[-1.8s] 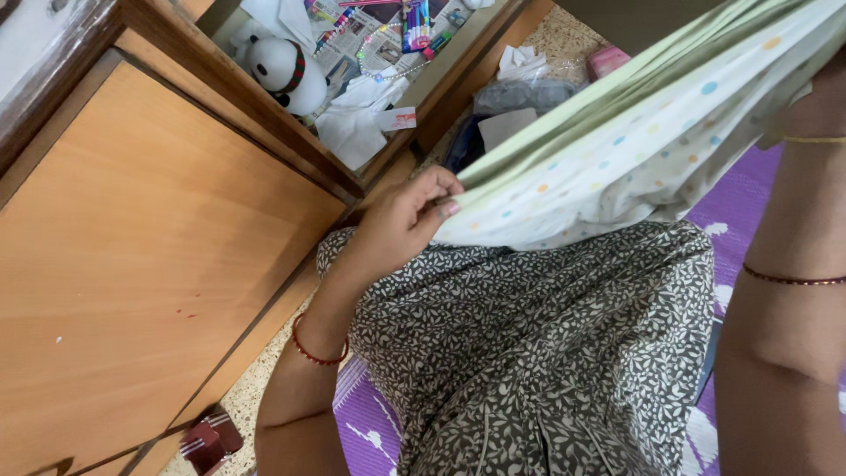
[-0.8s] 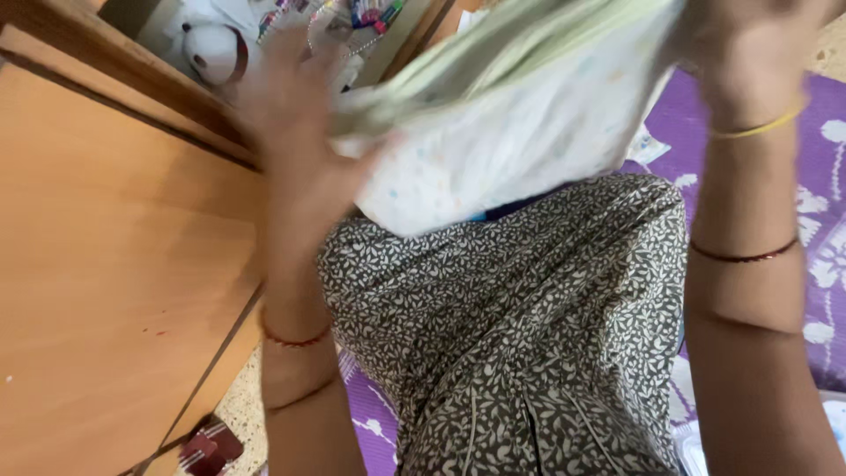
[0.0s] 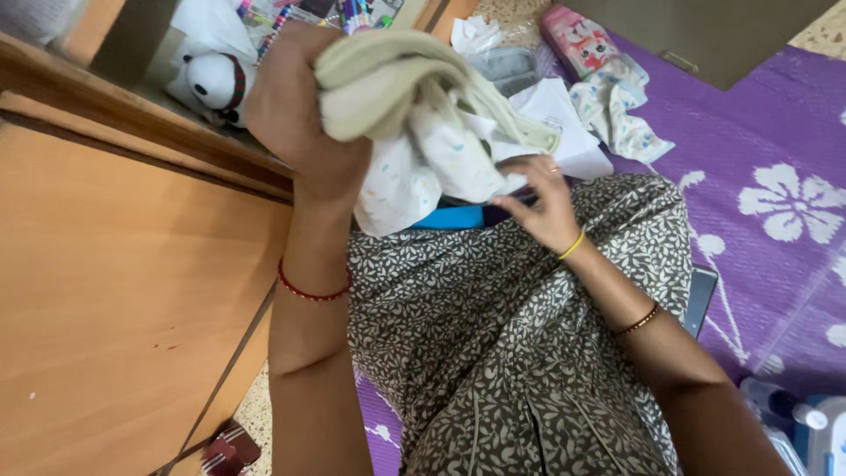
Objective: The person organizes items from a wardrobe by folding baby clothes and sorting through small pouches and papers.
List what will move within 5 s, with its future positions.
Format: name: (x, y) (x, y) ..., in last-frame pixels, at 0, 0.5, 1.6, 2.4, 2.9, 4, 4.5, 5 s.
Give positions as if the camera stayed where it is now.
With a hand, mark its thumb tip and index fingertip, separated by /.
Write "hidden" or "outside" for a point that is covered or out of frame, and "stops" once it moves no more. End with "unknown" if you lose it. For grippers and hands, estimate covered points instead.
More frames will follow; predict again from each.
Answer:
white polka-dot baby cloth with green trim: (423, 132) (379, 118) (351, 136) (362, 175) (346, 177) (476, 106) (631, 287) (609, 255)
left hand: (377, 49)/(339, 37) (296, 15)/(247, 24) (251, 19)/(205, 38) (267, 45)/(210, 58) (255, 20)/(199, 37) (315, 103)/(312, 87) (465, 322)/(474, 308) (508, 244)/(511, 243)
right hand: (494, 201)/(505, 176) (477, 208)/(488, 190) (491, 231)/(488, 211) (470, 272)/(468, 266) (466, 300)/(460, 288) (742, 21)/outside outside (740, 205)/(754, 205)

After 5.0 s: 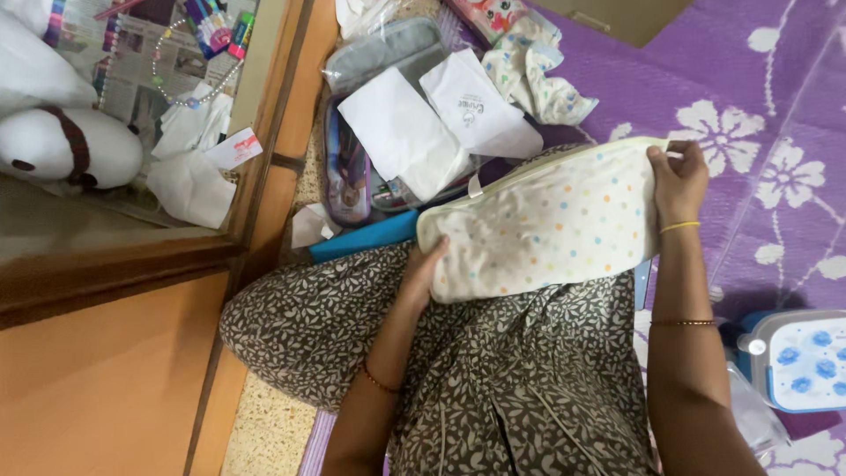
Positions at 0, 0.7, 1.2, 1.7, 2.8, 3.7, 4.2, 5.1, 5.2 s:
white polka-dot baby cloth with green trim: (542, 225) (541, 226) (531, 228) (518, 226) (575, 218) (571, 212) (573, 203) (510, 243) (517, 247)
left hand: (441, 236)/(445, 230) (444, 252)/(424, 234) (448, 252)/(429, 243) (424, 255)/(420, 226) (587, 253)/(569, 184) (589, 258)/(582, 205) (538, 209)/(495, 164) (499, 224)/(499, 162) (506, 236)/(504, 167)
right hand: (656, 148)/(668, 146) (540, 225)/(551, 175) (623, 178)/(620, 156) (529, 208)/(536, 165) (483, 260)/(484, 239) (563, 212)/(576, 162) (583, 179)/(626, 127) (504, 231)/(520, 140) (522, 236)/(534, 130)

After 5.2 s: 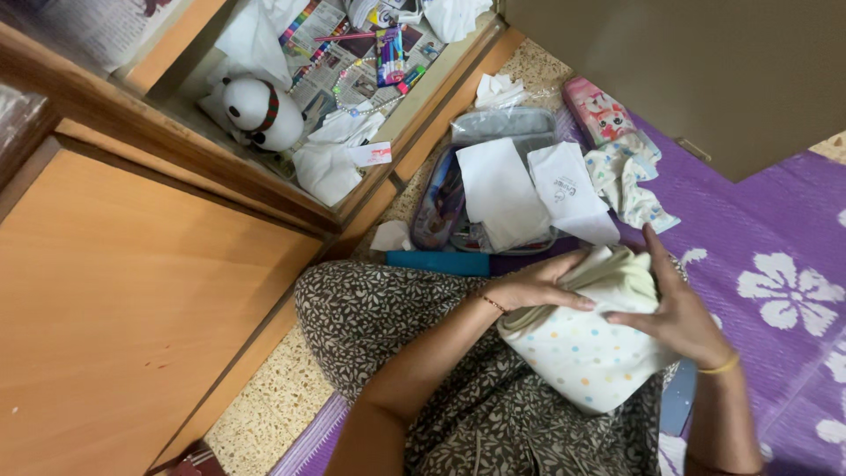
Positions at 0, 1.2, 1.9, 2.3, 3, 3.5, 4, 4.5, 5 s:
white polka-dot baby cloth with green trim: (588, 331) (792, 279) stops
white napkin with grey logo: (497, 180) (497, 180) (494, 200) (522, 202) (576, 189) (607, 179) (475, 233) stops
plain white folded napkins: (517, 227) hidden hidden hidden (512, 213) (473, 213) (456, 195) stops
left hand: (589, 311)/(601, 255) (512, 280)/(507, 268) (495, 225)/(488, 215) (511, 217)/(511, 205) (513, 223)/(505, 223) (458, 222)/(442, 206) (459, 226)/(471, 221) (455, 231)/(463, 225) (453, 229)/(463, 224)
right hand: (606, 316)/(646, 229) (575, 222)/(577, 208) (522, 225)/(528, 196) (555, 201)/(552, 194) (590, 193)/(594, 180) (610, 186)/(611, 177) (479, 276)/(470, 253) (538, 224)/(551, 198) (552, 208)/(556, 202)

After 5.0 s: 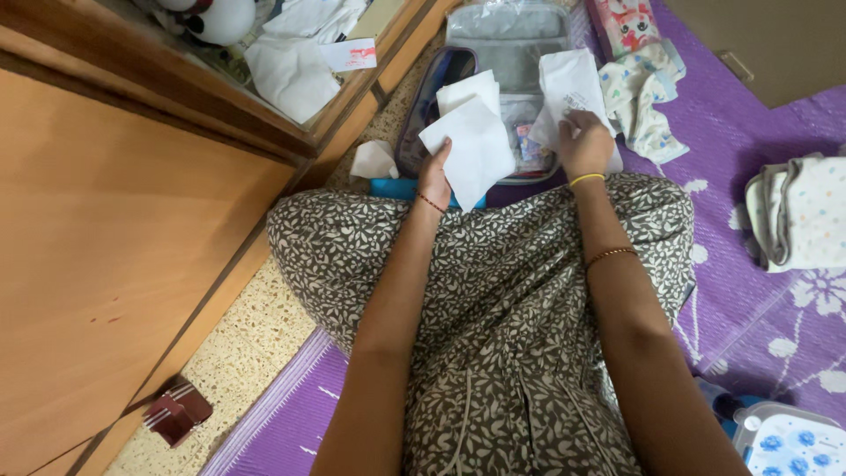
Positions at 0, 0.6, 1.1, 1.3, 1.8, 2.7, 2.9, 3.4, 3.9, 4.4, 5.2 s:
white napkin with grey logo: (469, 151) (458, 131) (474, 118) (477, 120) (484, 133) (500, 163) (504, 160) (500, 161) (445, 137) (388, 113) (393, 109)
white napkin with grey logo: (571, 99) (478, 160) (486, 167) (486, 169) (498, 173) (503, 171) (506, 169) (501, 169) (447, 143) (391, 121) (396, 115)
plain white folded napkins: (469, 94) (469, 94) (469, 94) (469, 94) (469, 94) (469, 94) (469, 94) (469, 94) (473, 113) (476, 127) (516, 108)
left hand: (447, 140)/(457, 135) (440, 141)/(459, 136) (457, 145)/(470, 137) (460, 145)/(476, 138) (470, 150)/(488, 146) (488, 164)/(495, 156) (485, 163)/(493, 155) (470, 153)/(480, 146) (436, 150)/(429, 136) (385, 131)/(375, 118) (391, 125)/(381, 111)
right hand: (564, 123)/(570, 115) (471, 208)/(468, 198) (524, 144)/(526, 133) (510, 157)/(512, 142) (508, 157)/(521, 133) (503, 139)/(510, 126) (517, 135)/(534, 96) (516, 147)/(516, 135) (528, 144)/(533, 135) (487, 133)/(515, 103) (542, 118)/(556, 106)

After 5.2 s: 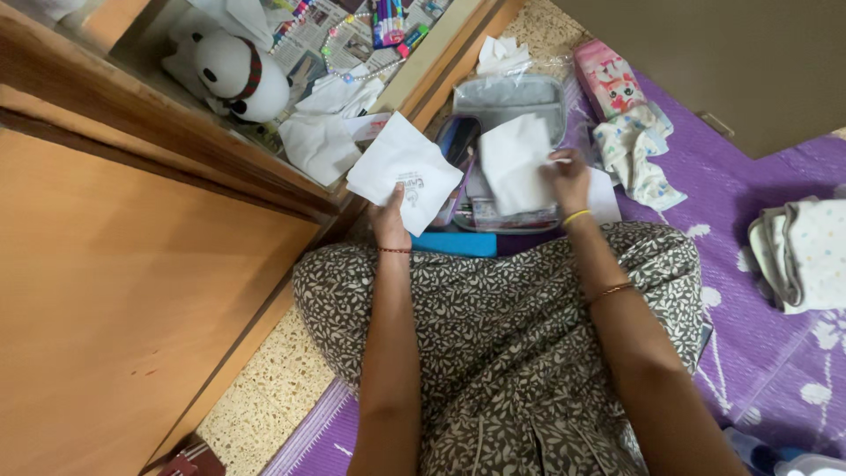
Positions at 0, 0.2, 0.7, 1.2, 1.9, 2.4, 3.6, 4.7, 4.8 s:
white napkin with grey logo: (403, 172) (428, 174) (439, 179) (493, 203) (536, 194) (536, 177) stops
white napkin with grey logo: (406, 177) (428, 180) (439, 185) (493, 208) (535, 194) (532, 180) stops
plain white folded napkins: (517, 164) (562, 170) (569, 161) (579, 158) stops
white napkin with blue Domino's print: (388, 217) (388, 217) (388, 217) (388, 217) (373, 229) (430, 213) (521, 227) (531, 211) (534, 211)
left hand: (402, 186)/(393, 174) (418, 189)/(413, 173) (430, 192)/(426, 176) (479, 217)/(479, 201) (402, 220)/(395, 216) (413, 186)/(412, 167) (491, 234)/(489, 219) (497, 214)/(498, 184) (498, 213)/(496, 181)
right hand: (543, 171)/(554, 159) (586, 170)/(598, 155) (533, 182)/(548, 155) (537, 179)/(541, 157) (556, 193)/(589, 152) (543, 194)/(562, 158) (527, 228)/(531, 206) (547, 216)/(556, 207) (540, 211)/(557, 191)

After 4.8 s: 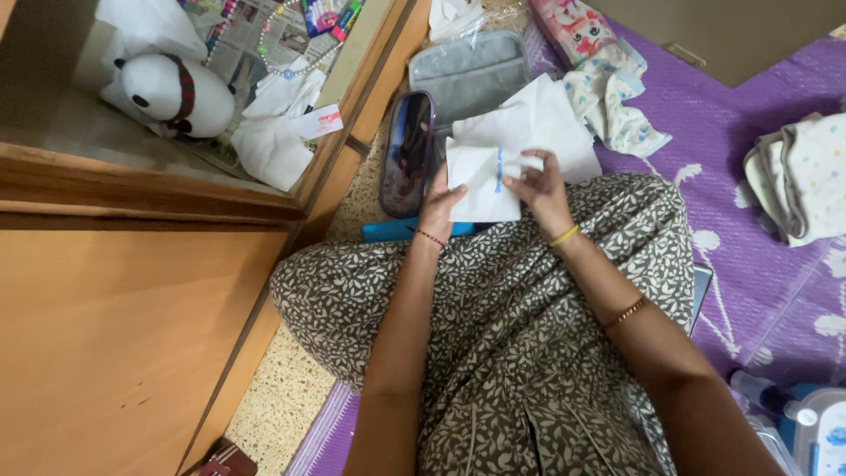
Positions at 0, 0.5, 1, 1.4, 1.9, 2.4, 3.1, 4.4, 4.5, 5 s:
white napkin with grey logo: (489, 128) hidden hidden hidden (501, 160) (354, 169) stops
white napkin with grey logo: (492, 132) hidden hidden hidden (502, 161) (354, 169) stops
plain white folded napkins: (549, 115) (549, 115) (549, 115) (549, 115) (549, 115) (541, 132) (522, 160) (687, 172) stops
white napkin with blue Domino's print: (484, 184) (492, 157) (493, 149) (498, 152) (502, 160) (355, 168) stops
left hand: (467, 187)/(462, 153) (478, 178)/(459, 151) (517, 166)/(506, 133) (497, 161)/(467, 134) (492, 153)/(479, 147) (348, 168)/(332, 157) (340, 172)/(330, 163) stops
right hand: (508, 179)/(523, 155) (517, 155)/(511, 122) (522, 163)/(518, 125) (522, 162)/(524, 129) (521, 164)/(527, 131) (500, 182)/(508, 128) (525, 157)/(556, 137) (519, 183)/(526, 159) (504, 191)/(504, 164) (426, 188)/(441, 154)

